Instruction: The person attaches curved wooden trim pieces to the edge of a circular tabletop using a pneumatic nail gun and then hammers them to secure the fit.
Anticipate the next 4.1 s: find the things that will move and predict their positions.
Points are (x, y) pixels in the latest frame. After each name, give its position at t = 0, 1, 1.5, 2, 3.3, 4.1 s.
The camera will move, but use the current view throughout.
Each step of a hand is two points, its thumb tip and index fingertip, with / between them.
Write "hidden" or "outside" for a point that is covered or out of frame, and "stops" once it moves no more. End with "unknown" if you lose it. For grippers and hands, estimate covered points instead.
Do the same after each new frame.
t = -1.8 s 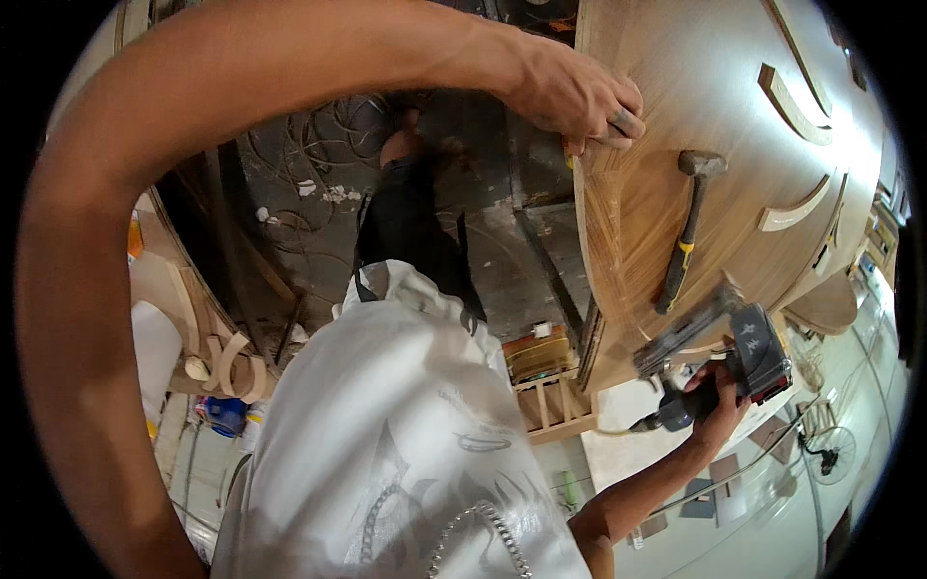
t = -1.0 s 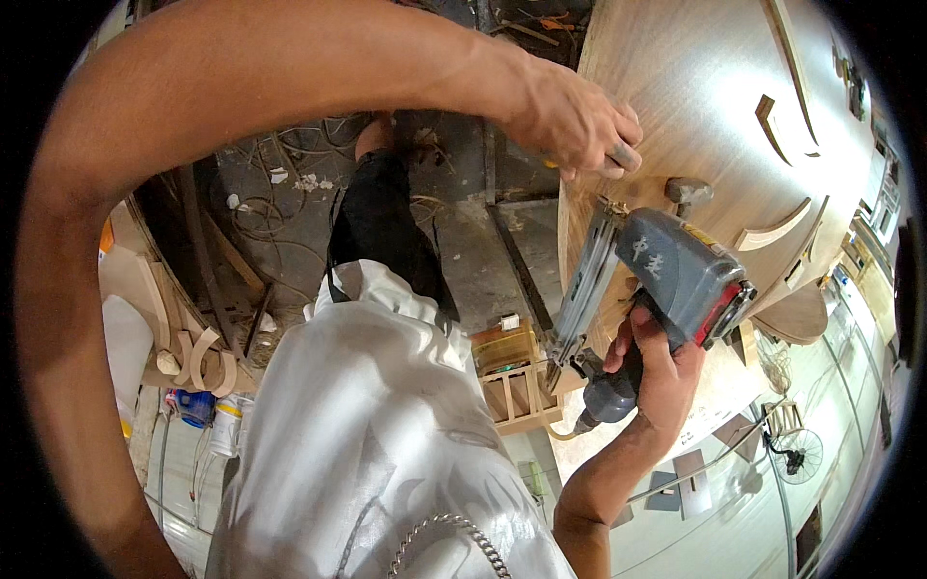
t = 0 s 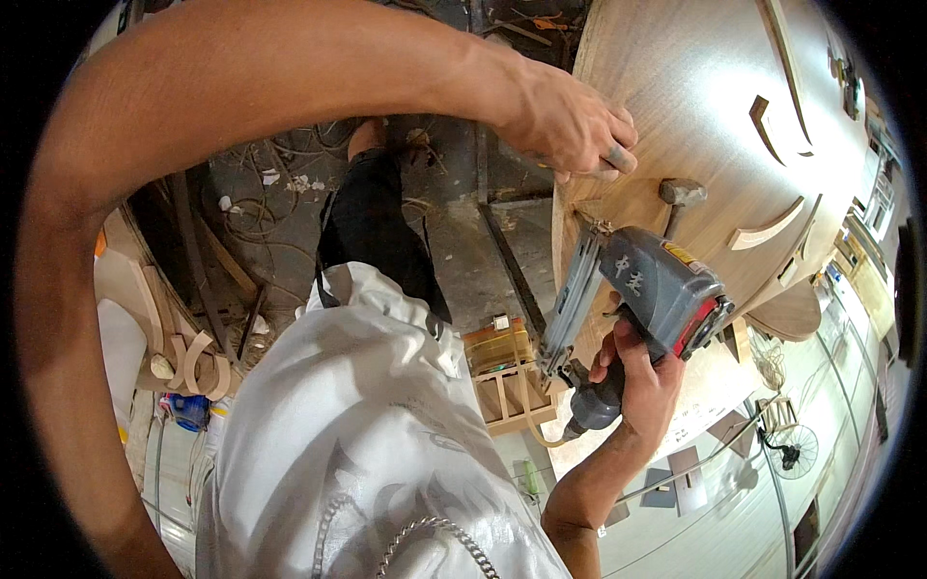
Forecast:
left hand: (561, 173)/(600, 168) (571, 164)/(596, 165) (577, 159)/(596, 160) (577, 156)/(595, 157) (570, 162)/(598, 167) (568, 165)/(590, 158)

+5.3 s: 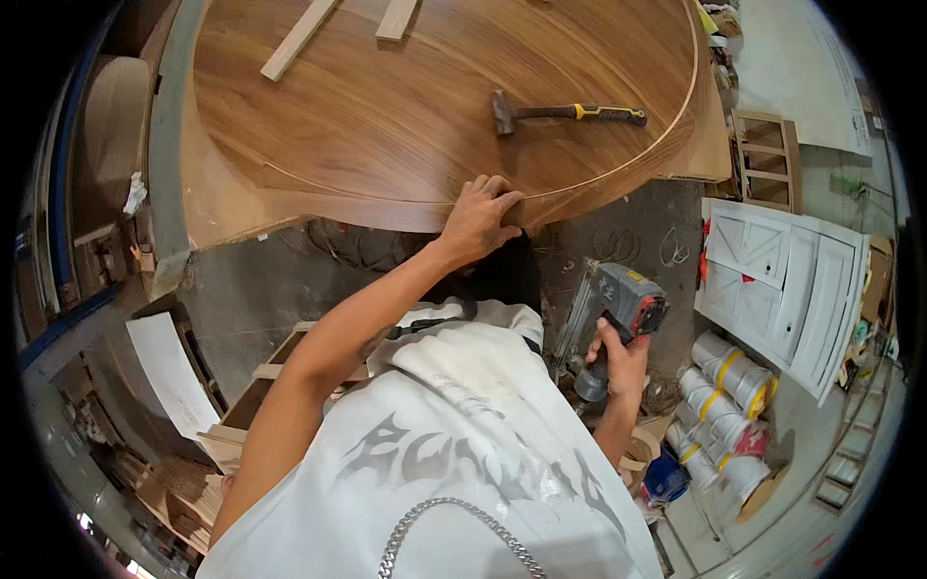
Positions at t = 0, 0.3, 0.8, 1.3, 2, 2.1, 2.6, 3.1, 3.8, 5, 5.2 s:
gray and red pneumatic nail gun: (616, 311) (588, 316) (579, 330) (536, 324) (496, 336) (497, 335) (501, 336) (511, 336) (503, 343) stops
long curved walnut-grain trim strip: (521, 211) (513, 214) (479, 217) (472, 207) (476, 209) stops
left hand: (514, 236)/(522, 198) (500, 234)/(506, 199) (422, 234)/(434, 199) (421, 228)/(435, 194) (450, 226)/(465, 198) (451, 226)/(465, 198) (440, 229)/(454, 198) (436, 231)/(448, 199) (519, 222)/(526, 195) (518, 228)/(518, 194) (515, 229)/(515, 193)
right hand: (606, 317)/(610, 316) (578, 325)/(581, 327) (564, 335)/(564, 345) (512, 328)/(514, 338) (476, 340)/(476, 350) (478, 338)/(477, 348) (481, 340)/(480, 351) (489, 341)/(489, 355) (480, 349)/(481, 358) stops

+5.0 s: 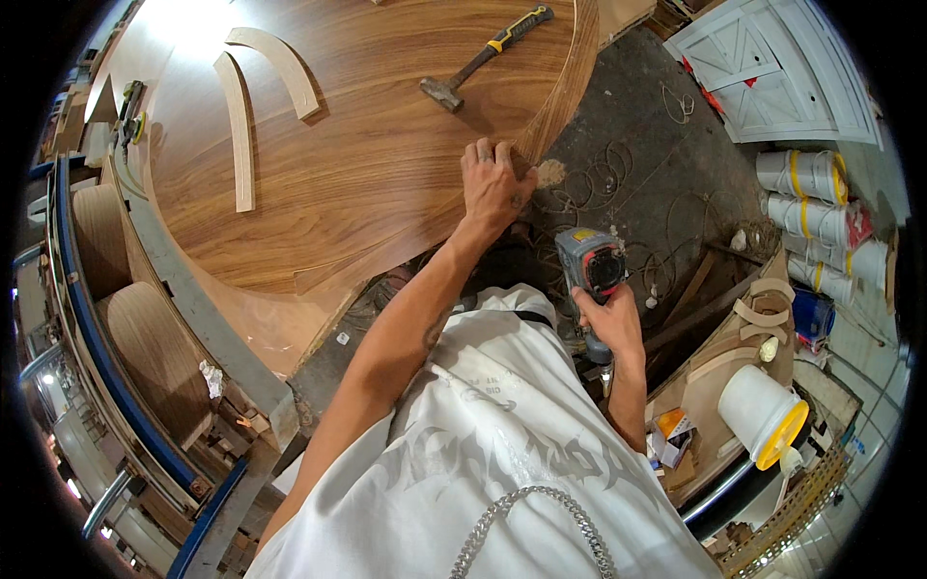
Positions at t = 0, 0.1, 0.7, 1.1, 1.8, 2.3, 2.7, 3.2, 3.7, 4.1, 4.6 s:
gray and red pneumatic nail gun: (591, 274) (593, 273) (592, 271) (575, 281) (577, 278) (585, 274) (583, 251) (623, 223) (606, 233) (529, 223) (506, 208)
long curved walnut-grain trim strip: (490, 185) (490, 185) (492, 182) (482, 186) (482, 187) (488, 186) (491, 182) (496, 182) (497, 184) (484, 194) (476, 203)
left hand: (531, 173)/(507, 147) (529, 175)/(505, 147) (485, 208)/(475, 176) (514, 183)/(497, 154) (504, 193)/(488, 167) (470, 224)/(456, 193) (453, 236)/(441, 204) (458, 232)/(445, 203) (461, 232)/(445, 203) (466, 232)/(446, 203) (471, 231)/(453, 202)
right hand: (575, 293)/(582, 298) (578, 293)/(584, 300) (576, 289)/(584, 298) (563, 300)/(571, 299) (564, 293)/(572, 301) (570, 293)/(578, 302) (572, 274)/(584, 287) (607, 251)/(619, 241) (597, 257)/(607, 260) (525, 245)/(539, 248) (505, 230)/(518, 234)

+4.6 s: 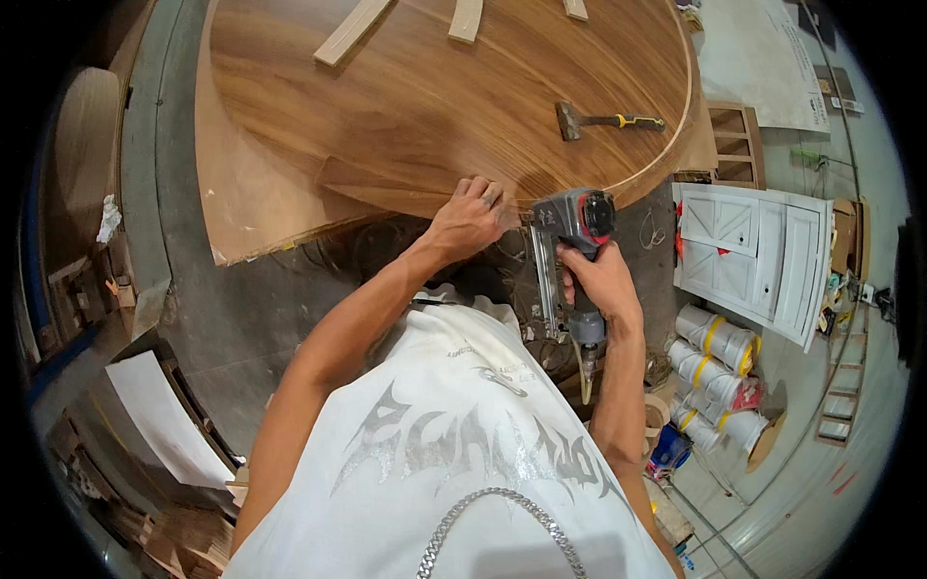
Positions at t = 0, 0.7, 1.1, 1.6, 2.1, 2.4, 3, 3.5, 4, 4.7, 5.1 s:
gray and red pneumatic nail gun: (571, 236) (585, 247) (595, 249) (603, 238) (587, 216) (592, 214) (604, 233) (561, 238) (521, 238) (518, 230) (410, 186)
long curved walnut-grain trim strip: (521, 213) (497, 212) (484, 214) (471, 216) (476, 238) (472, 250) (481, 231) (475, 232) (460, 229) (455, 229) (432, 222)
left hand: (500, 232)/(504, 199) (439, 222)/(445, 188) (364, 200)/(367, 159) (351, 196)/(346, 141) (364, 208)/(349, 147) (361, 221)/(347, 163) (360, 213)/(352, 157) (360, 212)/(352, 156) (365, 209)/(352, 157) stops
right hand: (560, 251)/(564, 259) (575, 260)/(577, 262) (584, 261)/(587, 263) (594, 254)/(599, 241) (583, 245)/(583, 226) (586, 242)/(592, 226) (594, 249)/(600, 242) (553, 259)/(559, 250) (509, 256)/(517, 256) (514, 254)/(514, 245) (422, 215)/(419, 209)

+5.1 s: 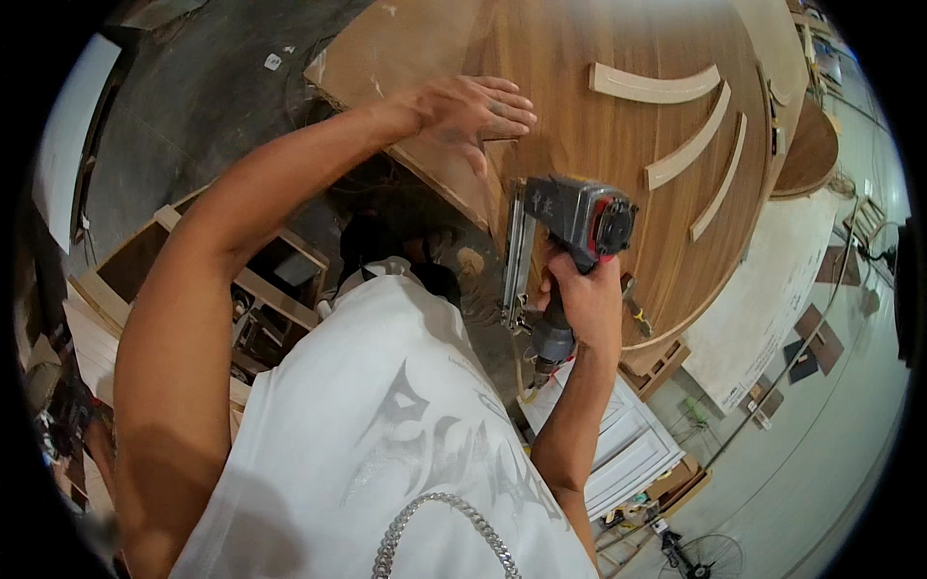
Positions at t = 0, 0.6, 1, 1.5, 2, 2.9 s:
gray and red pneumatic nail gun: (568, 229) (563, 182) (563, 180) (584, 235) (568, 261) (624, 350)
long curved walnut-grain trim strip: (507, 242) (508, 238) (506, 238) (515, 260) (509, 257) (533, 299)
left hand: (475, 175)/(524, 128) (481, 183)/(531, 128) (481, 182)/(530, 130) (480, 180)/(527, 132) (478, 178)/(526, 128) (507, 237)/(489, 197)
right hand: (550, 257)/(549, 248) (546, 200)/(544, 199) (550, 201)/(544, 209) (566, 257)/(567, 249) (553, 285)/(549, 282) (610, 362)/(613, 355)

